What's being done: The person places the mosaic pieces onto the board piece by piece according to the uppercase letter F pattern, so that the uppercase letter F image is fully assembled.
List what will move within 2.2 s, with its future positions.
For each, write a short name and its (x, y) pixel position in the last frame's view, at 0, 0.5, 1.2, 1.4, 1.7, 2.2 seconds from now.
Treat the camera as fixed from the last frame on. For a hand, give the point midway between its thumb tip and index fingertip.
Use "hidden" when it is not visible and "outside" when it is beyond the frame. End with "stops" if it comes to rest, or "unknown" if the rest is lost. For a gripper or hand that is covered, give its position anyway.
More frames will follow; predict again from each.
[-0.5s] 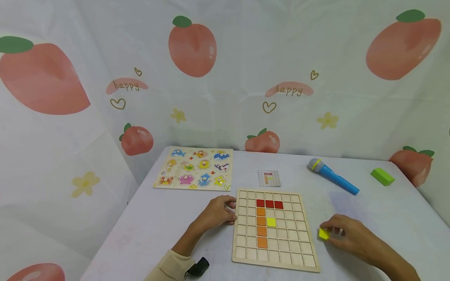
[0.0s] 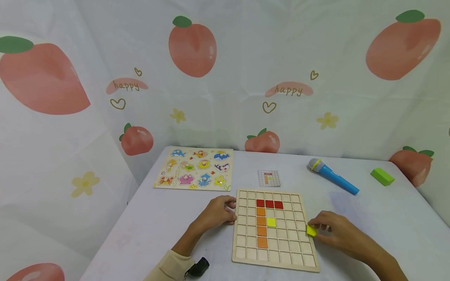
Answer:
yellow square mosaic tile: (311, 231) (297, 227) (285, 223) (284, 222) stops
right hand: (310, 234) (295, 231) (283, 228) (281, 227) stops

